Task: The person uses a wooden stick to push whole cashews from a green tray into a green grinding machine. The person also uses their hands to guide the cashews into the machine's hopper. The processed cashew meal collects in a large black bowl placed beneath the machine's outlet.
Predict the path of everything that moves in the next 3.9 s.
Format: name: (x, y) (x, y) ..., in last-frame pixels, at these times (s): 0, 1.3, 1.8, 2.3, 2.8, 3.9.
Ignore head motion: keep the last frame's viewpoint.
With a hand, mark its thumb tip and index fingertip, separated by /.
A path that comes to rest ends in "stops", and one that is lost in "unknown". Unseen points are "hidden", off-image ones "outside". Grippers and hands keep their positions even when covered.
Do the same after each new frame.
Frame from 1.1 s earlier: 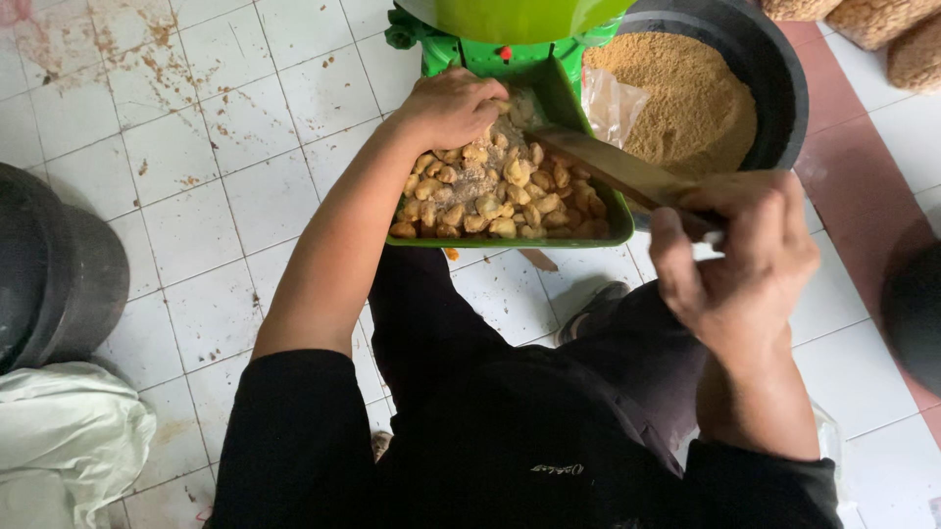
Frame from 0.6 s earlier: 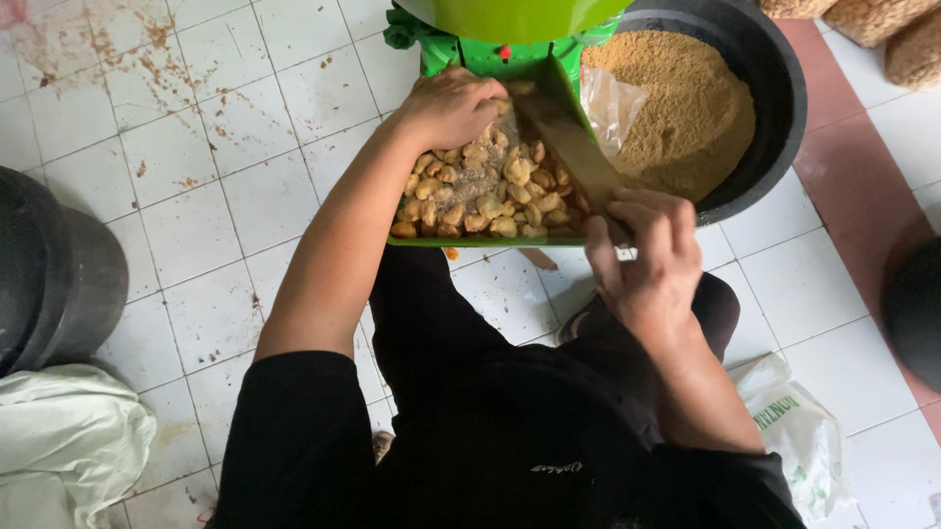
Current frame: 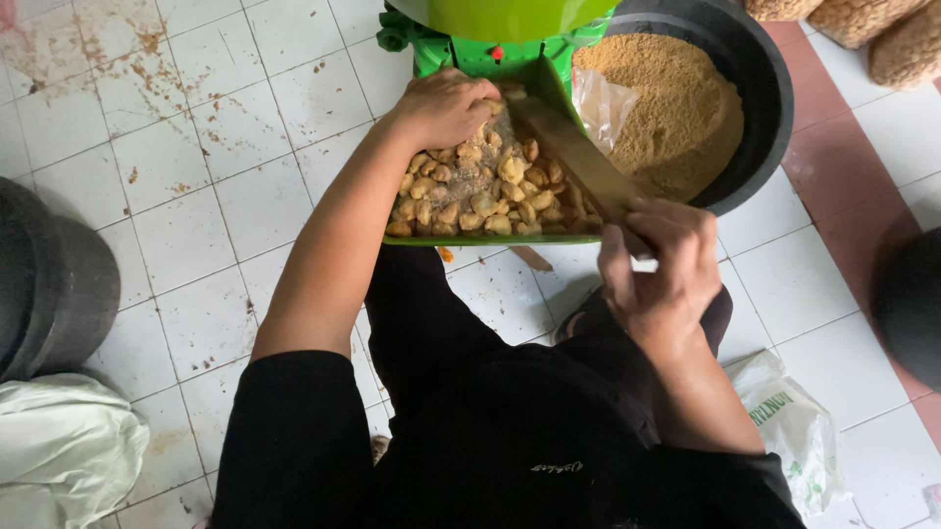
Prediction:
flat wooden stick: (582, 163) (603, 137) (569, 153) (558, 147) (565, 158) (560, 156)
right hand: (607, 222)/(635, 216) (658, 156)/(692, 149) (612, 216)/(637, 209) (589, 223)/(611, 212) (595, 213)/(618, 206) (593, 220)/(621, 215)

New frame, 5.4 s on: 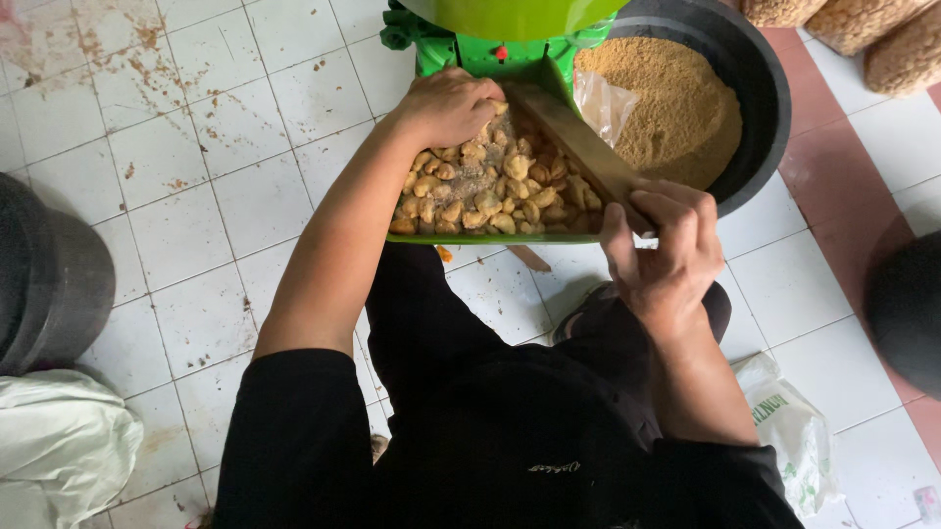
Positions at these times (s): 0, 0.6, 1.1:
flat wooden stick: (581, 147) (562, 138) (612, 178)
right hand: (614, 201)/(642, 196) (585, 206)/(611, 194) (647, 222)/(683, 220)

